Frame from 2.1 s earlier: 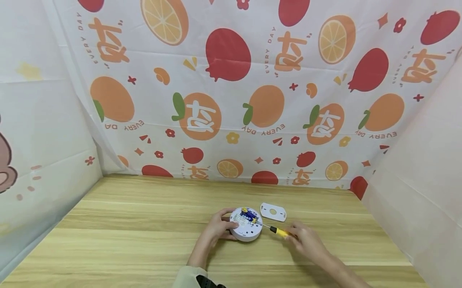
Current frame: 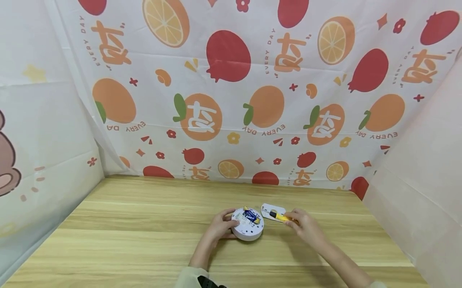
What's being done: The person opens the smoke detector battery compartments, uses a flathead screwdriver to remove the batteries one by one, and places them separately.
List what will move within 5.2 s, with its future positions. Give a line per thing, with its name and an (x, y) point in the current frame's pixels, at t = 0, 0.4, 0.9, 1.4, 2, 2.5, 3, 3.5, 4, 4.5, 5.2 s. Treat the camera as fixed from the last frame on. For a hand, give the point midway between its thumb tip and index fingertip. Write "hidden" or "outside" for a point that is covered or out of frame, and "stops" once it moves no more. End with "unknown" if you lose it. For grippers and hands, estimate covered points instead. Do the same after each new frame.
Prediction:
yellow-handled screwdriver: (279, 217) (291, 193) (299, 194) (307, 197) (308, 206) (307, 205) (306, 204) (304, 205) (305, 209) stops
blue and gold battery: (251, 212) (252, 212) (254, 217) (255, 221) (254, 222) stops
blue and gold battery: (253, 218) (252, 219) (250, 220) (248, 222) (248, 221) (247, 222) stops
right hand: (273, 221) (286, 200) (293, 199) (301, 202) (301, 209) (300, 210) (300, 209) (286, 200) (255, 213) (244, 225) (244, 224)

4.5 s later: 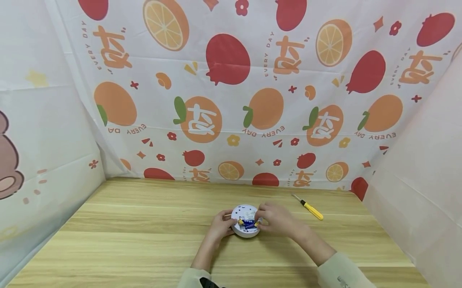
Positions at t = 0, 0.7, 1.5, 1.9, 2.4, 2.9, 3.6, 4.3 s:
blue and gold battery: (252, 226) (252, 224) (264, 216) (272, 215) (284, 212) (297, 209) stops
right hand: (245, 226) (244, 225) (257, 219) (265, 217) (276, 214) (289, 211) (293, 216) (293, 215)

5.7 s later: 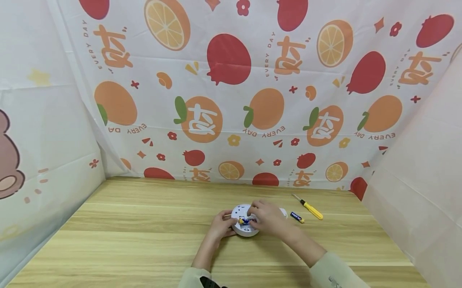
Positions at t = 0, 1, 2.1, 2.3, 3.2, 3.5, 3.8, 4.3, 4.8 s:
blue and gold battery: (245, 222) (246, 218) (259, 219) (260, 219) (266, 211) (271, 209) (278, 208) (290, 204) (301, 207)
right hand: (237, 221) (231, 220) (253, 220) (253, 220) (260, 212) (265, 212) (272, 210) (285, 207) (295, 210)

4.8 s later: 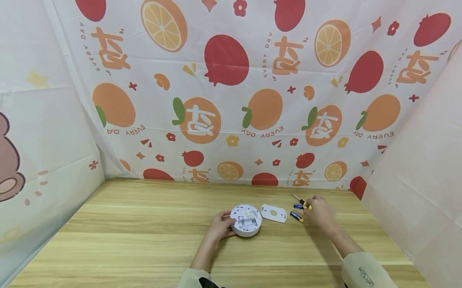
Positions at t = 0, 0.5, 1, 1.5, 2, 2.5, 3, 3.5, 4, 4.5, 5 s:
right hand: (294, 210) (297, 214) (298, 220) (298, 221) (291, 212) (265, 212) (262, 216) (262, 218) (263, 220) (263, 218) (261, 214)

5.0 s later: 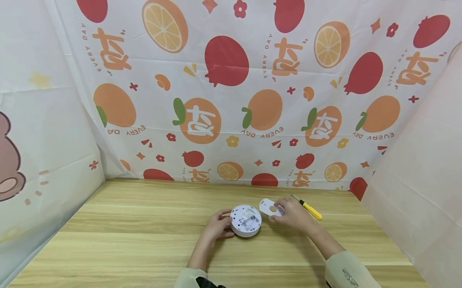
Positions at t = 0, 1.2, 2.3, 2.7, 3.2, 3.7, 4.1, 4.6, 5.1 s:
white cover plate: (271, 208) (246, 216) (246, 217) (246, 217) (246, 217) (246, 217) (245, 217) (246, 217) (245, 211)
right hand: (261, 214) (236, 222) (239, 208) (246, 216) (244, 217) (244, 217) (244, 219) (243, 219) (249, 212)

